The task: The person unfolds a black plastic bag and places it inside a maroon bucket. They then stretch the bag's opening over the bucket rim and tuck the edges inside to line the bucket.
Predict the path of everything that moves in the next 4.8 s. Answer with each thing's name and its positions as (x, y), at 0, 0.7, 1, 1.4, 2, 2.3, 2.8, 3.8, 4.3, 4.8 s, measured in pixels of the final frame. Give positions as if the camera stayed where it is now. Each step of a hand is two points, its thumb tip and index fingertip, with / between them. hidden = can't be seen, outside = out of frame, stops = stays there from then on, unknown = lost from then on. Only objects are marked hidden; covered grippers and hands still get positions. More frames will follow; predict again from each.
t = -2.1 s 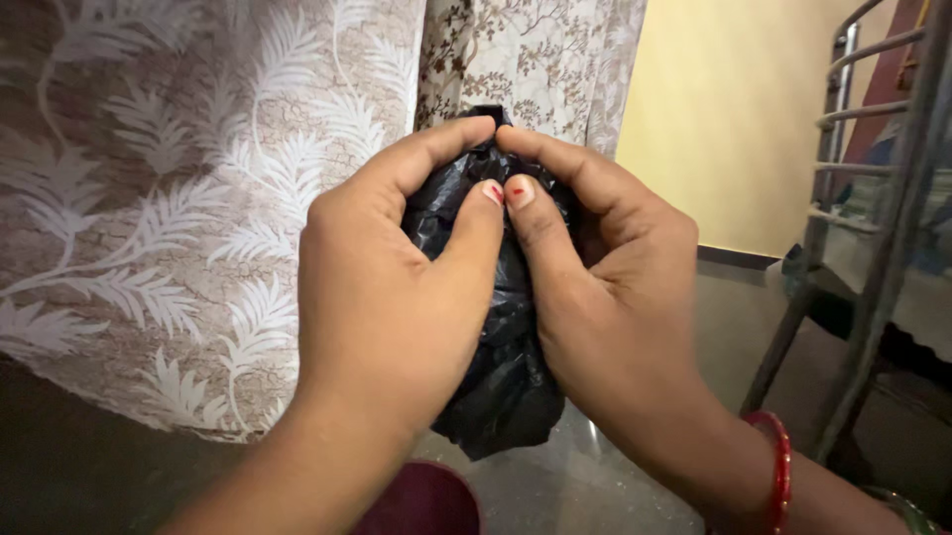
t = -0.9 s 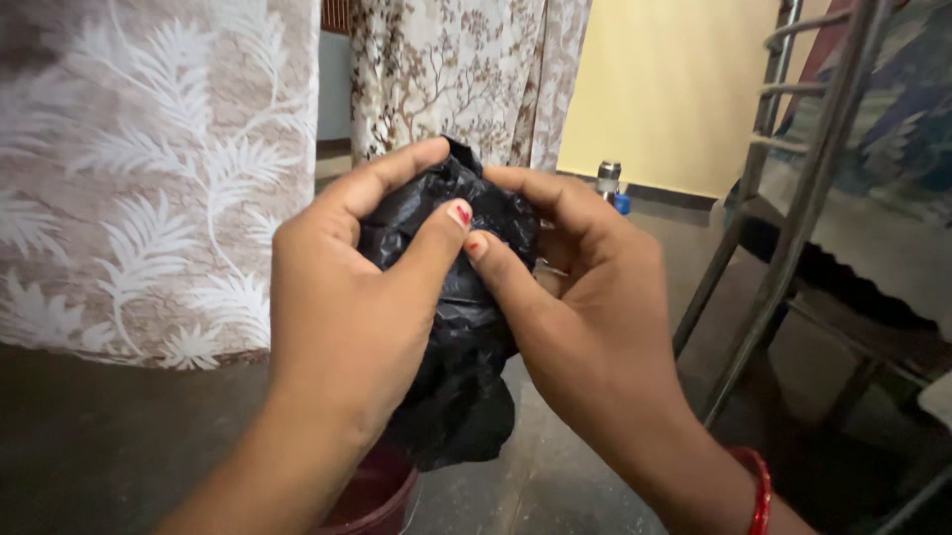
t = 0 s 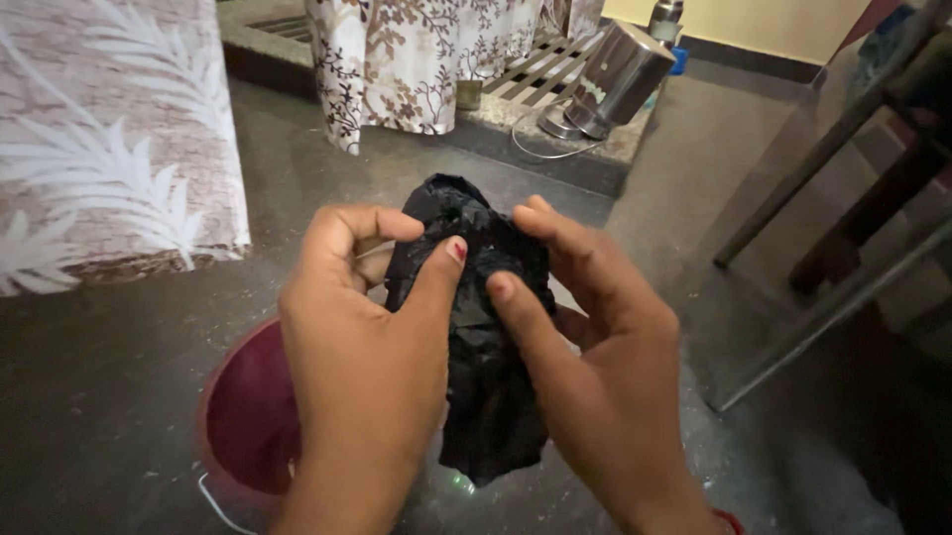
black plastic bag: (476, 327) (478, 393) (489, 433) (496, 403) (497, 443) (493, 401) (516, 416) (547, 359) (548, 326) (515, 373)
left hand: (456, 243)/(419, 229) (457, 329)/(414, 276) (507, 374)/(468, 314) (451, 360)/(453, 353) (435, 347)/(410, 318) (566, 424)/(509, 358) (505, 402)/(487, 336) (575, 401)/(522, 325) (468, 315)/(480, 303) (423, 304)/(430, 282)
right hand: (502, 288)/(520, 219) (507, 369)/(501, 331) (511, 351)/(501, 321) (525, 350)/(513, 319) (518, 358)/(516, 354) (562, 317)/(548, 370) (534, 341)/(513, 353) (594, 313)/(597, 259) (534, 364)/(586, 253) (572, 343)/(581, 334)

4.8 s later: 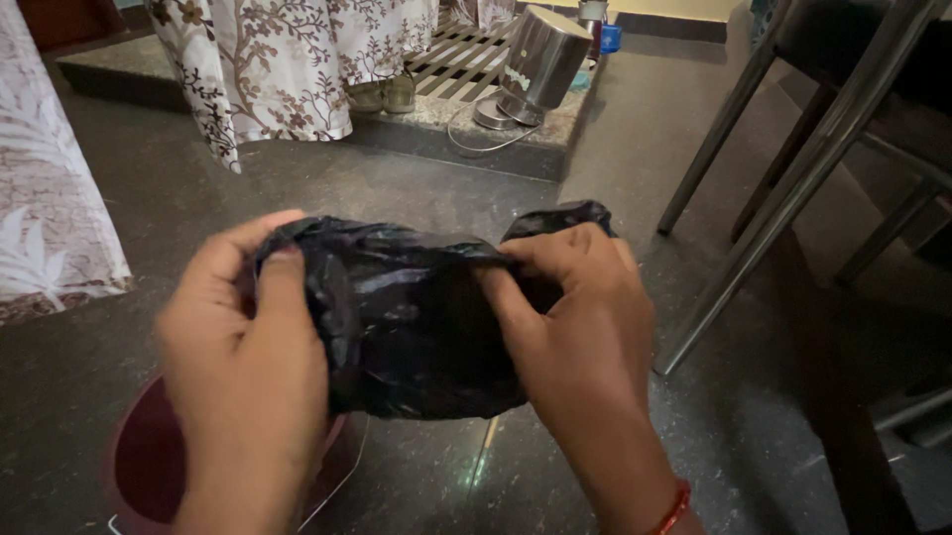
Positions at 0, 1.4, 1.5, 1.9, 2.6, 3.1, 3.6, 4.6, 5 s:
black plastic bag: (424, 320) (455, 358) (446, 373) (454, 379) (431, 379) (433, 356) (424, 348) (414, 373) (385, 387)
left hand: (293, 250)/(304, 222) (419, 315)/(434, 238) (400, 290)/(423, 241) (429, 307)/(429, 243) (376, 309)/(396, 262) (370, 307)/(387, 269) (375, 327)/(395, 261) (397, 372)/(364, 263) (317, 361)/(323, 321)
right hand: (492, 278)/(503, 267) (476, 296)/(451, 256) (465, 295)/(453, 257) (454, 307)/(444, 261) (464, 306)/(450, 269) (471, 290)/(460, 259) (443, 315)/(437, 219) (429, 350)/(379, 295) (425, 334)/(453, 185)

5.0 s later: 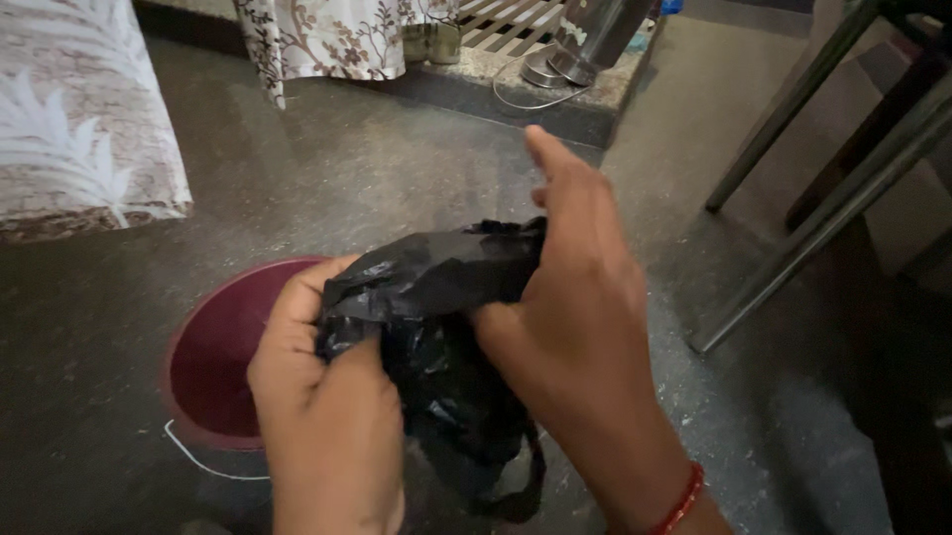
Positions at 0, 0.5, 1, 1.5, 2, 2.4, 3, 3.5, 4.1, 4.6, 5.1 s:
black plastic bag: (443, 342) (456, 343) (444, 339) (433, 352) (403, 331) (372, 309) (323, 317) (369, 332) (382, 333) (378, 334) (367, 347)
left hand: (375, 309)/(383, 270) (432, 351)/(342, 199) (433, 343)/(391, 252) (378, 341)/(360, 279) (342, 353)/(349, 265) (320, 257)/(299, 224) (282, 335)/(260, 262) (330, 404)/(280, 311) (337, 400)/(303, 329) (334, 371)/(308, 294) (326, 380)/(274, 302)
right hand: (486, 292)/(535, 133) (495, 299)/(437, 233) (471, 303)/(437, 257) (470, 301)/(438, 243) (452, 292)/(407, 233) (439, 333)/(384, 240) (379, 368)/(284, 231) (386, 403)/(303, 302) (378, 401)/(313, 322) (366, 390)/(331, 310) (358, 396)/(332, 325)

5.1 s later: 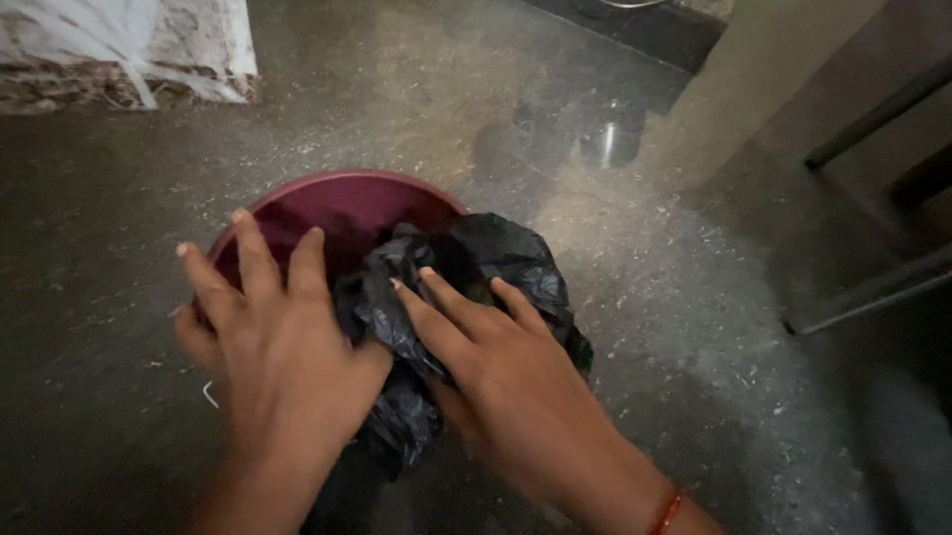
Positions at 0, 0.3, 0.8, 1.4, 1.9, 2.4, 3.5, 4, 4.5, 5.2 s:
black plastic bag: (439, 312) (444, 319) (467, 333) (483, 384) (483, 425) (483, 416) (459, 395) (452, 393) (460, 401) (476, 389)
maroon bucket: (342, 267) (354, 276) (396, 299) (461, 342) (494, 386) (511, 393) stops
left hand: (374, 346)/(303, 231) (367, 342)/(290, 238) (392, 366)/(330, 258) (381, 375)/(362, 278) (407, 387)/(374, 295) (398, 367)/(381, 325) (395, 332)/(371, 275) (413, 328)/(396, 252) (420, 349)/(405, 257) (414, 325)/(412, 296)
right hand: (432, 385)/(399, 283) (441, 389)/(409, 297) (451, 394)/(420, 314) (480, 390)/(424, 325) (478, 389)/(434, 311) (565, 369)/(524, 307) (493, 417)/(532, 285) (498, 350)/(485, 309) (494, 322)/(498, 252) (542, 298)/(531, 273)

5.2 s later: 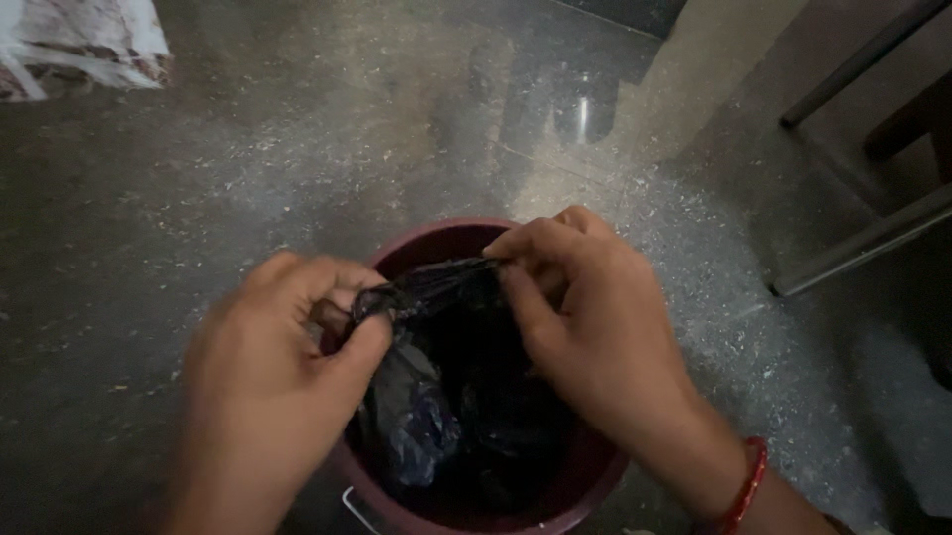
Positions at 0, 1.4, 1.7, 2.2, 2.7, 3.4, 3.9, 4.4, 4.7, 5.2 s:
black plastic bag: (454, 379) (434, 362) (435, 369) (440, 367) (441, 361) (444, 367) (435, 364) (438, 373) (427, 394) (430, 413)
left hand: (384, 322)/(379, 292) (360, 277)/(359, 267) (365, 254)/(383, 248) (394, 286)/(403, 249) (373, 302)/(374, 233) (377, 286)/(377, 265) (354, 266)/(344, 271) (355, 286)/(343, 287) (347, 335)/(347, 297) (392, 313)/(386, 300)
right hand: (511, 281)/(499, 257) (489, 253)/(464, 213) (474, 248)/(464, 227) (465, 261)/(472, 240) (451, 300)/(429, 260) (449, 259)/(432, 253) (437, 231)/(421, 209) (432, 248)/(423, 237) (428, 276)/(418, 267) (418, 296)/(404, 284)

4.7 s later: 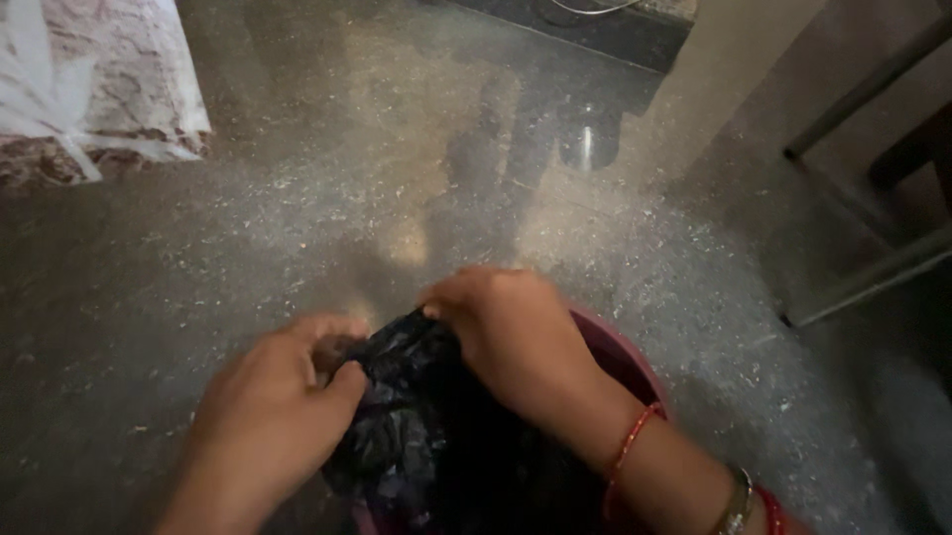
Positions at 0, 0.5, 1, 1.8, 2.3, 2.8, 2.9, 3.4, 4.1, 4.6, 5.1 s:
black plastic bag: (439, 431) (442, 452) (448, 462) (466, 462) (453, 464) (460, 457) (460, 458) (463, 463) (454, 459) (467, 458) (469, 462)
left hand: (359, 372)/(358, 332) (404, 351)/(397, 336) (406, 385)/(393, 359) (420, 382)/(408, 361) (411, 395)/(402, 366) (406, 390)/(395, 362) (428, 366)/(412, 336) (427, 386)/(414, 368) (413, 392)/(403, 382) (434, 355)/(433, 322) (425, 388)/(422, 358)
right hand: (438, 313)/(428, 303) (429, 334)/(415, 321) (417, 341)/(410, 325) (433, 340)/(422, 330) (433, 338)/(440, 328) (459, 334)/(446, 322) (459, 336)/(447, 325) (449, 339)/(441, 323) (456, 322)/(451, 312) (462, 320)/(454, 304) (478, 316)/(474, 310)

